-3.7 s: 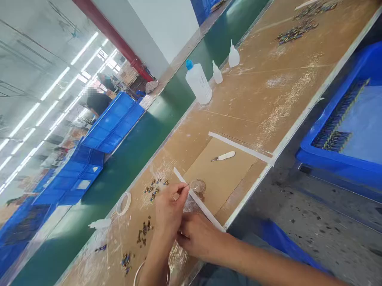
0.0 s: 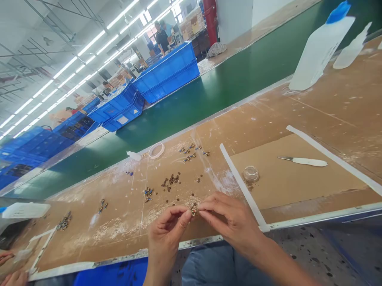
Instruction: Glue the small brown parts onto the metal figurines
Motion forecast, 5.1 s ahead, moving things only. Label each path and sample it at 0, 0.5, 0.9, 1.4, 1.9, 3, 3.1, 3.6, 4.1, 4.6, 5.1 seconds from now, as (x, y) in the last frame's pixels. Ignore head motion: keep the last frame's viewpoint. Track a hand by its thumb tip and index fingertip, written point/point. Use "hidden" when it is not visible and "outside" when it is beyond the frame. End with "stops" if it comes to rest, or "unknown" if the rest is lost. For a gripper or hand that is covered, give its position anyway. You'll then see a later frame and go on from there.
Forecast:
small metal figurine: (193, 209) (198, 207) (178, 162) hidden hidden hidden hidden hidden hidden hidden hidden
small metal figurine: hidden hidden hidden hidden hidden (148, 201) (148, 201) (172, 208) (199, 210) (203, 211) (201, 202)
left hand: (190, 213)/(189, 212) (195, 210)/(196, 211) (177, 163)/(177, 165) unknown
right hand: (203, 211)/(195, 211) (207, 207)/(202, 210) (211, 201)/(204, 199) (206, 201)/(202, 197) (211, 204)/(204, 202) (211, 210)/(206, 205) (211, 211)/(207, 205) (212, 207)/(206, 204) (210, 212)/(202, 210) (210, 212)/(205, 211) (211, 209)/(207, 201)

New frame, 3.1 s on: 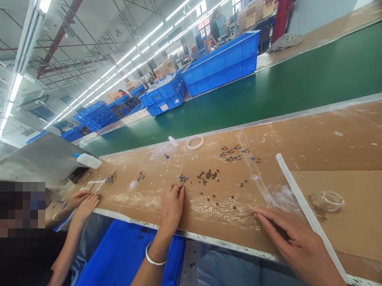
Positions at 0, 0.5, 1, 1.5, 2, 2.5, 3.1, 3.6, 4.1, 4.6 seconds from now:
small metal figurine: (181, 184) (209, 200) (248, 214) (255, 216) (252, 207) (309, 181) (321, 181) (291, 180) (205, 198) (199, 191)
left hand: (181, 188)/(183, 187) (209, 203)/(205, 197) (245, 217)/(247, 215) (248, 219)/(256, 218) (247, 208)/(250, 206) (308, 181)/(300, 179) (323, 183)/(313, 183) (291, 183)/(279, 179) (206, 196)/(201, 196) (199, 191)/(194, 191)
right hand: (264, 220)/(256, 212) (263, 216)/(254, 210) (262, 221)/(253, 216) (263, 221)/(258, 218) (265, 218)/(262, 209) (263, 210)/(259, 212) (268, 210)/(267, 217) (269, 209)/(263, 210) (271, 215)/(264, 211) (267, 216)/(260, 210)

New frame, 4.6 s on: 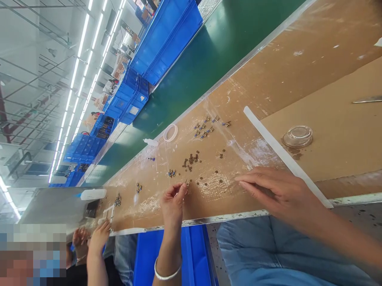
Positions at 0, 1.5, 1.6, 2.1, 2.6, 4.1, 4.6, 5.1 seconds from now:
small metal figurine: (188, 183) (200, 182) (211, 186) (226, 188) (210, 152) hidden hidden hidden
small brown part: (191, 181) (201, 179) (211, 183) (226, 186) (211, 150) hidden hidden hidden
left hand: (187, 184)/(185, 184) (199, 183)/(196, 183) (207, 188)/(204, 185) (225, 191)/(222, 189) (210, 154)/(208, 155) unknown
right hand: (245, 183)/(237, 181) (242, 183)/(233, 182) (239, 185)/(229, 184) (238, 191)/(231, 192) (248, 175)/(238, 172) unknown

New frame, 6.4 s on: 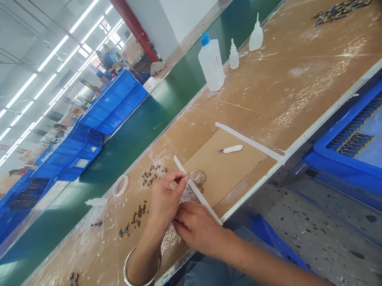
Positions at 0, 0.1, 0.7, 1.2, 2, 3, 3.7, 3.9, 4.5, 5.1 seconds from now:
small metal figurine: (188, 176) (189, 174) (189, 174) (144, 228) (146, 244) (146, 243) (150, 241) (150, 241) (153, 240) (150, 254)
small brown part: hidden hidden hidden hidden (151, 235) (151, 235) (151, 235) (151, 235) (151, 241) (150, 249)
left hand: (186, 178)/(187, 179) (187, 177)/(188, 178) (187, 177)/(188, 178) (143, 231)/(142, 229) (143, 244)/(145, 246) (145, 243)/(147, 246) (147, 244)/(150, 246) (147, 244)/(150, 245) (147, 241)/(151, 249) (147, 255)/(150, 257)
right hand: (174, 219)/(175, 225) (174, 219)/(175, 224) (174, 218)/(175, 224) (176, 221)/(169, 225) (176, 227)/(170, 226) (176, 225)/(170, 224) (177, 225)/(170, 225) (176, 224)/(169, 225) (176, 224)/(170, 225) (153, 250)/(148, 255)

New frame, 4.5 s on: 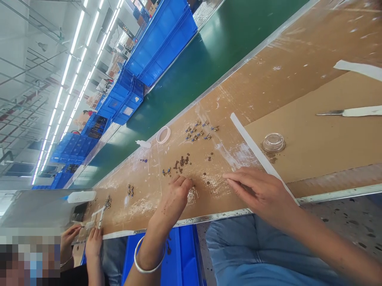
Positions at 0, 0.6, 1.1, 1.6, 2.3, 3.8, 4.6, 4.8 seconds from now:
small metal figurine: (192, 185) (196, 195) (201, 198) (205, 200) (212, 201) (218, 207) (212, 204) (204, 202)
small brown part: (193, 185) (196, 191) (201, 196) (205, 198) (211, 199) hidden (212, 201) (204, 199)
left hand: (188, 184)/(189, 190) (195, 195)/(196, 197) (198, 199)/(199, 196) (201, 207)/(201, 201) (204, 211)/(211, 209) (210, 218)/(218, 216) (209, 208)/(210, 204) (202, 199)/(206, 202)
right hand: (232, 180)/(225, 179) (209, 194)/(202, 196) (209, 199)/(203, 200) (215, 200)/(209, 204) (216, 200)/(214, 205) (224, 203)/(218, 207) (221, 203)/(214, 207) (217, 199)/(208, 204)

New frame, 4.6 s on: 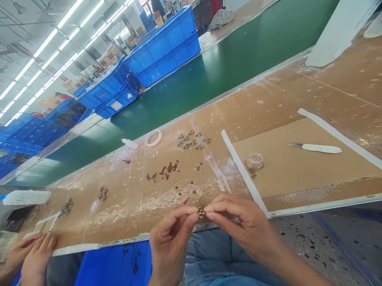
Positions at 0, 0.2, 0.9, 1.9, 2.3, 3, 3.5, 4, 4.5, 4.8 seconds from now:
small metal figurine: (201, 213) (193, 211) (197, 210) (207, 218) (204, 214) (206, 217) (204, 213) (205, 214) (206, 207) (207, 206)
small brown part: (201, 211) (193, 208) (197, 208) hidden hidden hidden (204, 210) (205, 211) (206, 205) (207, 204)
left hand: (196, 217)/(199, 213) (191, 207)/(194, 211) (191, 215)/(191, 208) (196, 241)/(210, 230) (190, 233)/(205, 226) (196, 232)/(208, 227) (198, 221)/(200, 215) (199, 221)/(205, 218) (202, 216)/(205, 211) (202, 218)/(205, 212)
right hand: (210, 212)/(204, 216) (207, 209)/(198, 212) (206, 212)/(200, 212) (210, 214)/(204, 215) (213, 211)/(206, 211) (213, 216)/(206, 216) (212, 214)/(206, 215) (214, 215)/(209, 219) (214, 209)/(207, 208) (215, 208)/(209, 209)

